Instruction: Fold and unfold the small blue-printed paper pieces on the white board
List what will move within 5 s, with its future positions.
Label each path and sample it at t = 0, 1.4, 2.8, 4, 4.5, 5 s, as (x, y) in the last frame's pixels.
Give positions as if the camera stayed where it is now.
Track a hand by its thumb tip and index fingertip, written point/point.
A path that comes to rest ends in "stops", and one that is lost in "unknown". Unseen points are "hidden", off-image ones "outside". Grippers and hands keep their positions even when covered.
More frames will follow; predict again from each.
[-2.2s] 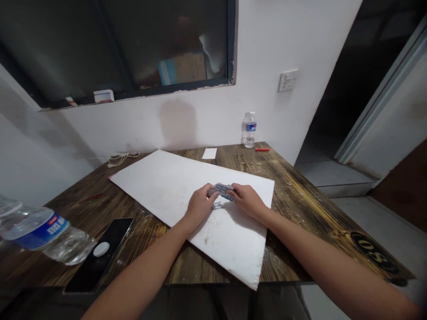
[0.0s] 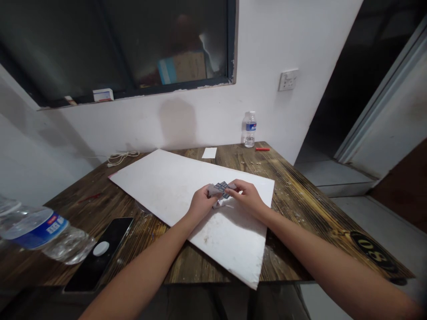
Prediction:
left hand: (222, 195)/(220, 193) (224, 196)/(221, 193) (215, 191)/(215, 188) (212, 184)/(212, 195) (213, 187)/(215, 186) (216, 190)/(214, 187)
right hand: (226, 189)/(227, 192) (227, 191)/(230, 192) (231, 184)/(232, 187) (233, 184)/(235, 195) (232, 185)/(226, 183) (232, 186)/(225, 185)

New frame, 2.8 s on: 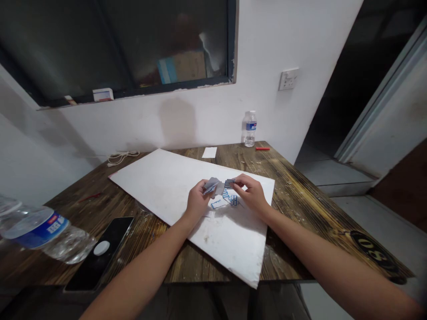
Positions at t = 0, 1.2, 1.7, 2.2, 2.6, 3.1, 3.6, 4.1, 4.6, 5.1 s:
small blue-printed paper pieces: (220, 190) (223, 192) (222, 195) (223, 195) (225, 201) stops
left hand: (216, 190)/(215, 187) (212, 183)/(212, 194) (214, 187)/(215, 186) (216, 190)/(214, 187) (216, 186)/(215, 189) (215, 186)/(217, 185) (220, 208)/(223, 194) (219, 202)/(223, 195) (215, 195)/(221, 187) (223, 205)/(222, 195)
right hand: (231, 183)/(232, 187) (233, 183)/(235, 195) (233, 184)/(226, 182) (232, 185)/(225, 184) (231, 186)/(224, 186) (222, 199)/(220, 183) (224, 209)/(218, 198) (229, 200)/(221, 197) (228, 191)/(221, 186) (225, 213)/(223, 191)

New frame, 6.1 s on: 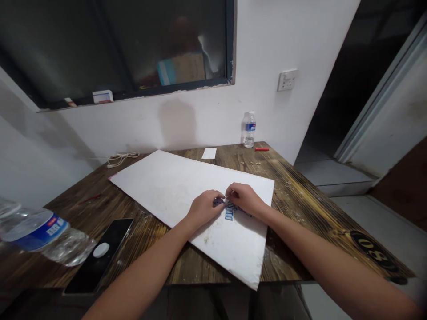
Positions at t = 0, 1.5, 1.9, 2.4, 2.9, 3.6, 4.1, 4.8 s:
left hand: (222, 204)/(224, 200) (218, 195)/(221, 194) (224, 195)/(224, 198) (222, 198)/(226, 196) (220, 196)/(223, 196) (219, 195)/(221, 195) (232, 218)/(237, 202) (228, 207)/(231, 197)
right hand: (233, 198)/(227, 198) (230, 207)/(231, 201) (227, 193)/(228, 191) (224, 192)/(222, 196) (232, 212)/(232, 196) (241, 211)/(241, 207) (238, 184)/(241, 185) (227, 198)/(230, 205)

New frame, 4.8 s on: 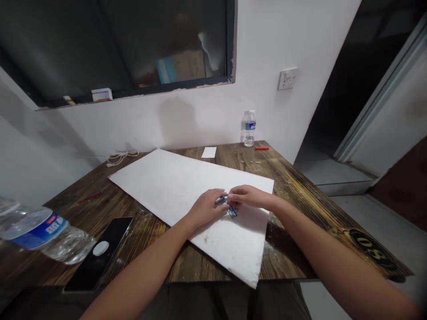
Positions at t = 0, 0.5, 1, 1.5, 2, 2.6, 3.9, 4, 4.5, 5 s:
small blue-printed paper pieces: (226, 204) (224, 202) (225, 202) (224, 200) (223, 200) (223, 195) (224, 194) (224, 194) (220, 199) (224, 194)
left hand: (227, 206)/(230, 196) (227, 205)/(224, 185) (223, 199)/(222, 186) (219, 205)/(222, 193) (216, 201)/(222, 191) (217, 194)/(219, 184) (220, 194)/(218, 186) (220, 192)/(216, 184) (222, 193)/(218, 185) (226, 199)/(222, 183)
right hand: (227, 197)/(230, 204) (231, 219)/(219, 190) (227, 219)/(215, 192) (227, 208)/(220, 195) (231, 200)/(223, 193) (227, 188)/(223, 186) (231, 181)/(236, 186) (230, 182)/(235, 188) (221, 201)/(223, 202) (223, 198)/(226, 199)

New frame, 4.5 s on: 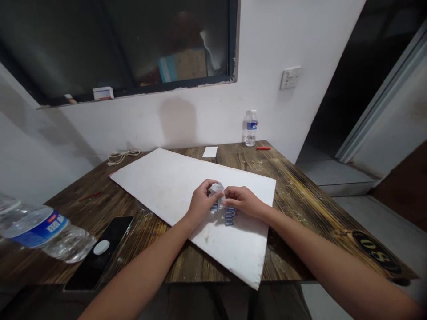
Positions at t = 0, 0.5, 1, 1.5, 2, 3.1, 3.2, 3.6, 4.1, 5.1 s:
small blue-printed paper pieces: (221, 198) (225, 193) (228, 188) (228, 188) (228, 195) (230, 198) (230, 198) (231, 197) (233, 197) (235, 195)
large white board: (198, 201) (198, 201) (198, 201) (198, 201) (198, 201) (191, 200) stops
left hand: (223, 193)/(219, 185) (227, 199)/(223, 183) (222, 191)/(222, 190) (221, 189)/(218, 191) (219, 188)/(220, 190) (225, 205)/(225, 194) (225, 203)/(227, 195) (223, 201)/(225, 194) (224, 203)/(228, 204) (227, 203)/(232, 203)
right hand: (222, 201)/(225, 202) (225, 198)/(227, 199) (228, 187)/(231, 194) (229, 185)/(229, 191) (229, 184)/(228, 185) (236, 190)/(234, 185) (236, 187)/(234, 184) (235, 192)/(234, 185) (236, 191)/(235, 185) (238, 186)/(237, 179)

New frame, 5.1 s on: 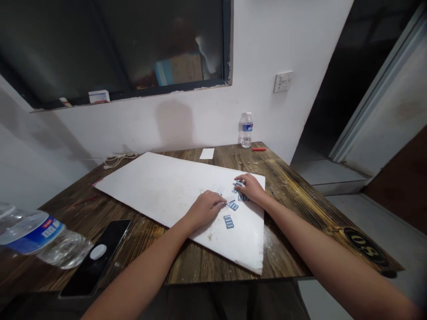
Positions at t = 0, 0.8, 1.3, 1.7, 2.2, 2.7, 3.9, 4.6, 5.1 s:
left hand: (225, 204)/(229, 204) (222, 206)/(228, 203) (221, 205)/(226, 204) (222, 207)/(226, 198) (225, 206)/(224, 209) (226, 208)/(227, 209) (227, 209)/(230, 211) (231, 217)/(237, 207) (230, 218)/(235, 210)
right hand: (235, 187)/(234, 181) (231, 192)/(232, 182) (228, 197)/(230, 182) (228, 201)/(228, 183) (231, 192)/(230, 184) (228, 197)/(228, 183) (228, 196)/(229, 184) (235, 183)/(231, 182) (236, 187)/(233, 181)

